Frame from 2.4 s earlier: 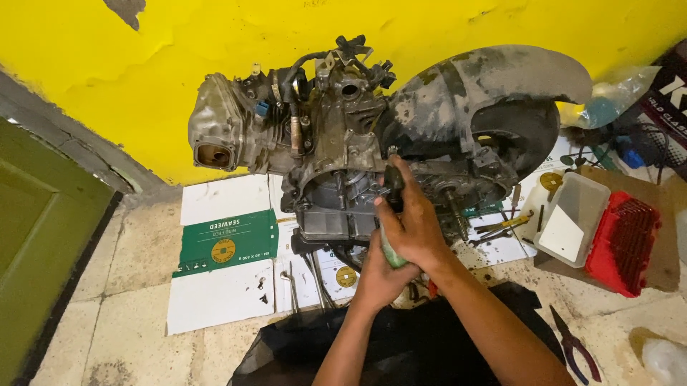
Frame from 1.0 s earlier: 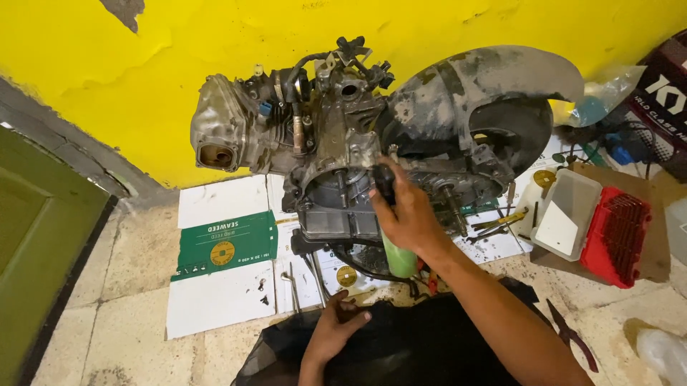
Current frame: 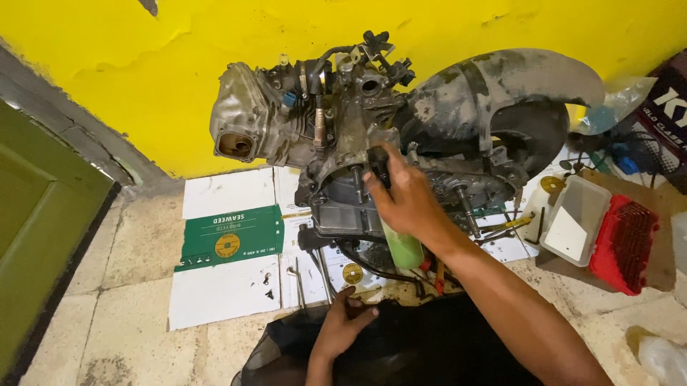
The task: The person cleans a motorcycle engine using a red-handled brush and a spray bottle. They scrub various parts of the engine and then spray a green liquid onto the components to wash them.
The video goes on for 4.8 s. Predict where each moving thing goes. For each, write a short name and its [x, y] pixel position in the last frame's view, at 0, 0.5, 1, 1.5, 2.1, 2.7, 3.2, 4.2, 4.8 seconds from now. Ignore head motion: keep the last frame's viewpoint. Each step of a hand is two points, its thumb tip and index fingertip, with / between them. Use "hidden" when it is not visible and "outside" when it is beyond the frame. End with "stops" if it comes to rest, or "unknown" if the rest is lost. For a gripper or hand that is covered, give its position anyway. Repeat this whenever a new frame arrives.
spray bottle with green liquid: [395, 218] [396, 222] [399, 190] [414, 162] [407, 155] [414, 146] [411, 147] [425, 149] [434, 149]
right hand: [365, 174]/[372, 144] [368, 189]/[374, 145] [367, 150]/[369, 119] [382, 110]/[385, 82] [381, 104]/[391, 67] [383, 100]/[388, 65] [377, 98]/[379, 83] [383, 99]/[386, 78] [401, 101]/[417, 79]

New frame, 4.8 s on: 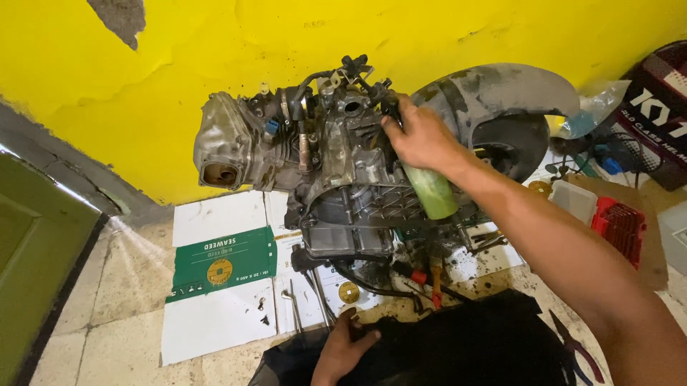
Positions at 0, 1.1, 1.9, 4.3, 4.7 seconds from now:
spray bottle with green liquid: [419, 167] [414, 161] [407, 158] [425, 164] [433, 161]
left hand: [378, 327]/[355, 310] [377, 329]/[354, 311] [380, 325]/[357, 314] [385, 332]/[365, 319] [384, 331]/[366, 320]
right hand: [383, 123]/[397, 99] [386, 111]/[404, 89] [370, 108]/[376, 97] [389, 119]/[382, 120] [387, 120]/[385, 129]

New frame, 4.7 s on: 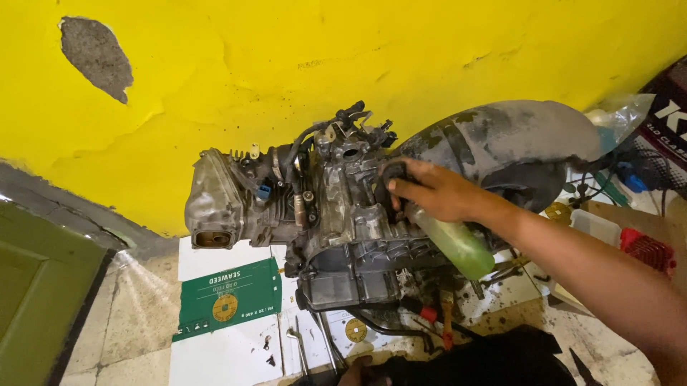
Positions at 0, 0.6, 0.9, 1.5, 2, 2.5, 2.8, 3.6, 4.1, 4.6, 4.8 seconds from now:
spray bottle with green liquid: [438, 227] [406, 258] [395, 283] [358, 306] [359, 303] [360, 297] [359, 294] [372, 299] [410, 229] [401, 208] [403, 205]
right hand: [386, 184]/[385, 188] [341, 232]/[338, 198] [353, 248]/[352, 208] [343, 267]/[353, 232] [345, 262]/[351, 236] [346, 258]/[353, 227] [346, 257]/[355, 225] [339, 248]/[349, 209] [362, 179]/[364, 168] [354, 164]/[363, 138] [350, 163]/[356, 156]

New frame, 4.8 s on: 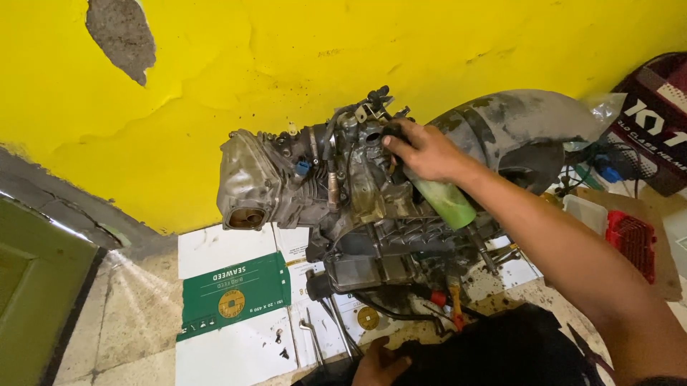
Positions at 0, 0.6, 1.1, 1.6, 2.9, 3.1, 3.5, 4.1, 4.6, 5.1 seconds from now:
spray bottle with green liquid: [433, 181] [435, 183] [459, 208] [459, 294] [400, 332] [401, 332] [410, 335] [418, 329] [423, 326] [411, 317]
red-handled long-nose pliers: [587, 355] [587, 355] [587, 355] [587, 355] [604, 354] [596, 320] [480, 318] [474, 318] [477, 307] [484, 289]
left hand: [410, 355]/[388, 342] [412, 355]/[388, 343] [409, 360]/[388, 345] [433, 350]/[398, 307] [420, 329]/[381, 291] [419, 325]/[399, 303] [438, 340]/[407, 289] [455, 336]/[422, 285] [453, 322]/[435, 289] [419, 319]/[411, 279]
right hand: [384, 141]/[384, 138] [394, 138]/[393, 120] [421, 157]/[415, 145] [446, 259]/[431, 240] [595, 358]/[599, 367] [594, 344]/[577, 330] [491, 347]/[476, 340] [501, 357]/[487, 352] [503, 337]/[494, 340] [513, 307]/[492, 297]

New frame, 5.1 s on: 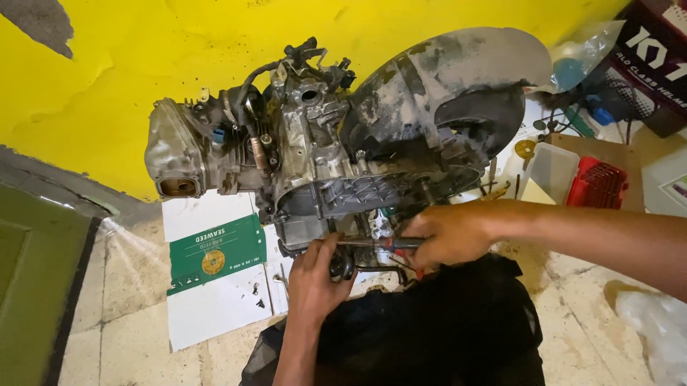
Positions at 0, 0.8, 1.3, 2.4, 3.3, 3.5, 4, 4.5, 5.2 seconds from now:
spray bottle with green liquid: [339, 269] [343, 274] [339, 273] [340, 275] [330, 282] [328, 275] [310, 236] [331, 284] [327, 234]
red-handled long-nose pliers: [384, 243] [387, 245] [383, 249] [373, 254] [391, 240] [412, 269] hidden hidden hidden
left hand: [350, 270]/[338, 235] [349, 269]/[340, 236] [355, 268]/[342, 237] [359, 275]/[355, 244] [352, 276]/[342, 254] [345, 265]/[331, 240] [319, 205]/[309, 205] [326, 269]/[334, 230] [337, 220]/[299, 187]
right hand: [412, 259]/[406, 250] [391, 270]/[383, 251] [382, 268]/[379, 263] [379, 277]/[356, 238] [399, 261]/[385, 246] [412, 280]/[410, 275] [414, 278]/[417, 271] [441, 261]/[440, 242] [323, 265]/[321, 192]

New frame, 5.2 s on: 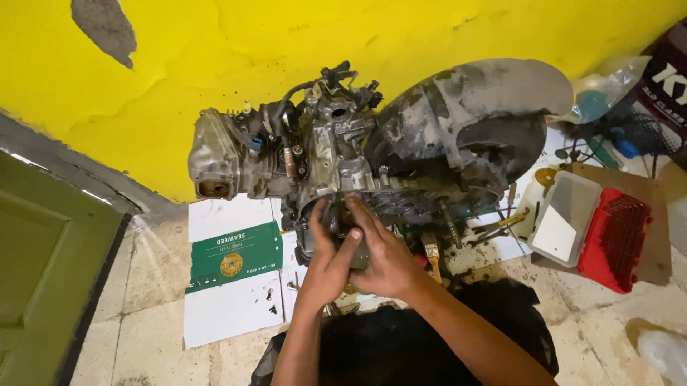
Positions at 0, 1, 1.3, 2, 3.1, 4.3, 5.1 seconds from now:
spray bottle with green liquid: [349, 241] [356, 218] [358, 216] [357, 222] [367, 219] [402, 230] [416, 229]
left hand: [361, 228]/[326, 195] [377, 262]/[349, 231] [379, 259]/[349, 228] [377, 261]/[348, 231] [380, 265]/[352, 233] [326, 181]/[321, 178] [331, 191]/[321, 183]
right hand: [343, 271]/[346, 201] [335, 179]/[340, 151] [334, 179]/[344, 145] [328, 184]/[335, 151] [346, 184]/[352, 148] [388, 196]/[387, 166] [395, 198]/[394, 172]

